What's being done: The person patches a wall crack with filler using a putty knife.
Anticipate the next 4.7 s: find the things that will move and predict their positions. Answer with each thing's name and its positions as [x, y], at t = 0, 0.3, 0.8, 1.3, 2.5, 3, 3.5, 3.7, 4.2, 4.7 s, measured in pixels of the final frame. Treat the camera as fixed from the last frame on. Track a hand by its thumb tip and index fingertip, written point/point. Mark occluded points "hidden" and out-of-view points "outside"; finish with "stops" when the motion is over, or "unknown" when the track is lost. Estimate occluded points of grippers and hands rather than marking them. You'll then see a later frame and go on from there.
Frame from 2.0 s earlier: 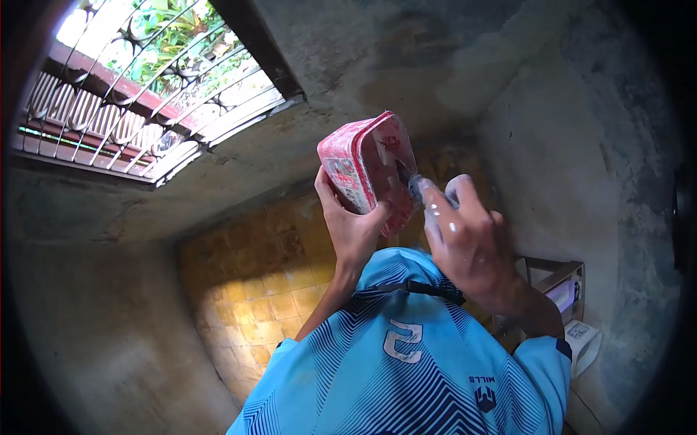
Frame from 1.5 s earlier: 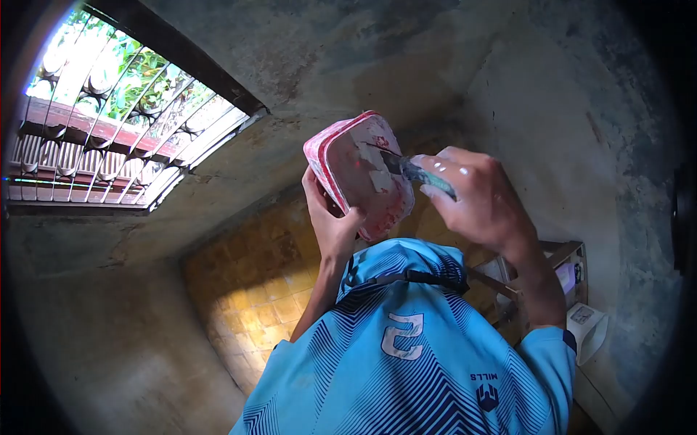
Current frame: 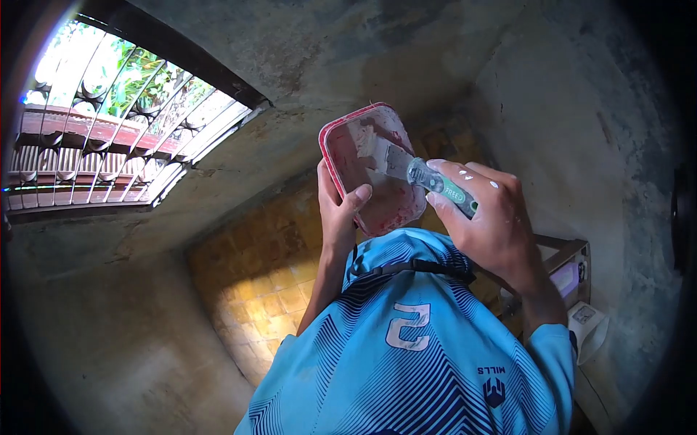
red plastic tub: [371, 169] [362, 159] [360, 154] [363, 158] [324, 152] [321, 154] [329, 148] [333, 149] [350, 157] [358, 158]
green-handled putty knife: [423, 176] [410, 179] [396, 174] [393, 164] [406, 203] [387, 188] [392, 189] [395, 193] [406, 191] [405, 192]
left hand: [365, 190]/[343, 150] [365, 187]/[335, 148] [366, 182]/[331, 148] [371, 184]/[339, 149] [351, 207]/[293, 149] [344, 187]/[283, 155] [350, 179]/[291, 146] [355, 179]/[298, 143] [362, 182]/[319, 142] [355, 170]/[329, 149]
right hand: [441, 195]/[440, 163] [421, 194]/[424, 172] [404, 190]/[408, 168] [402, 179]/[407, 158] [428, 217]/[430, 198] [400, 204]/[401, 182] [406, 213]/[407, 182] [409, 217]/[410, 187] [425, 206]/[422, 183] [428, 209]/[425, 186]

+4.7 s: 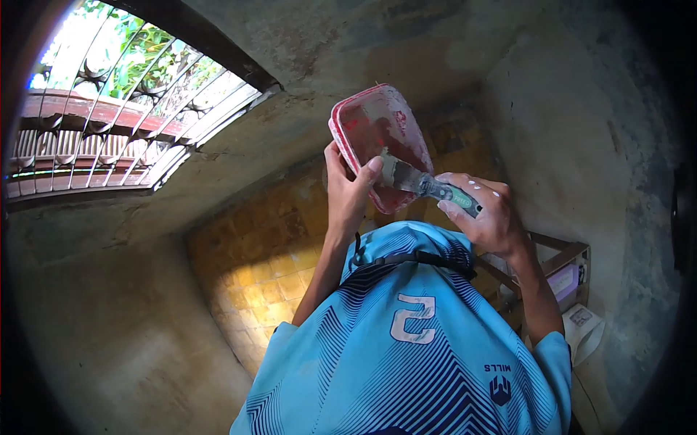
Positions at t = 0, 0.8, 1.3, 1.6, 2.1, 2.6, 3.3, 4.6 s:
red plastic tub: [380, 147] [383, 153] [433, 134] [488, 122] [506, 78] [499, 65] [456, 130] [447, 143]
green-handled putty knife: [428, 186] [437, 202] [502, 200] [540, 188] [564, 128] [544, 104] [514, 121] [508, 110]
left hand: [378, 160]/[348, 136] [390, 179]/[346, 137] [426, 140]/[406, 121] [486, 124]/[462, 105] [507, 77]/[484, 67] [496, 63]/[479, 59] [450, 126]/[444, 129] [445, 137]/[432, 144]
right hand: [451, 205]/[449, 181] [450, 219]/[452, 197] [514, 226]/[519, 202] [547, 209]/[555, 189] [569, 143]/[575, 130] [550, 111]/[552, 106] [515, 126]/[518, 124] [510, 114]/[509, 120]

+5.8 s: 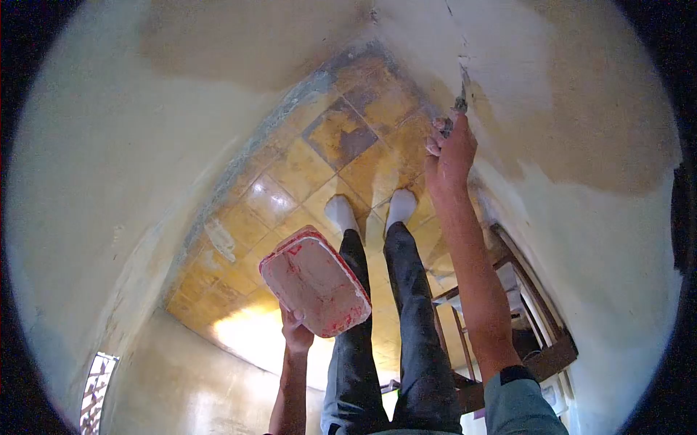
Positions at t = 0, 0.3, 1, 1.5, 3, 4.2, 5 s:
green-handled putty knife: [461, 102] [472, 113] [443, 112] [474, 110] [459, 121] stops
right hand: [456, 114]/[449, 113] [462, 124]/[460, 125] [439, 122]/[437, 126] [467, 120]/[465, 125] [458, 131]/[454, 136] [448, 123]/[444, 127] [456, 126]/[452, 131]

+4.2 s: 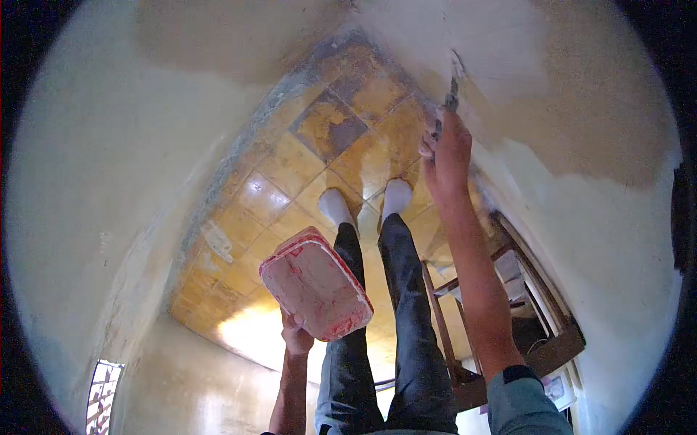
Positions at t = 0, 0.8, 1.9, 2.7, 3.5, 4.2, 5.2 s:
green-handled putty knife: [451, 101] [453, 106] [439, 112] [452, 134] [431, 99] [471, 113] [469, 25]
right hand: [443, 108]/[439, 113] [451, 112]/[447, 117] [433, 119]/[432, 123] [444, 142]/[441, 146] [425, 106]/[420, 109] [480, 125]/[463, 129] [474, 38]/[463, 37]

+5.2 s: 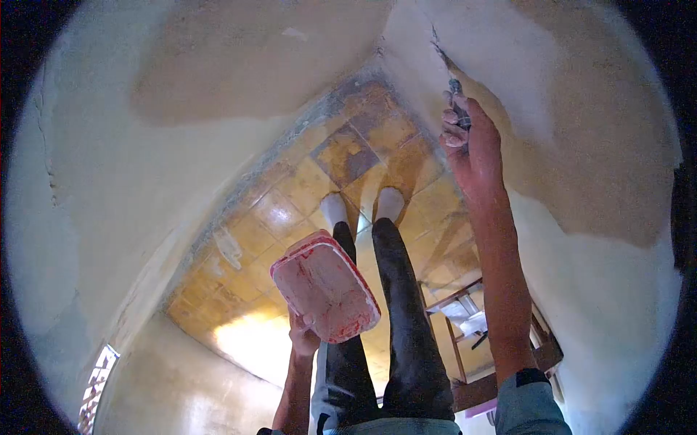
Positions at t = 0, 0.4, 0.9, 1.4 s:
green-handled putty knife: [455, 87] [464, 131] [451, 110] [443, 134]
right hand: [458, 98]/[450, 96] [462, 143]/[450, 137] [444, 119]/[437, 119] [449, 144]/[438, 138]

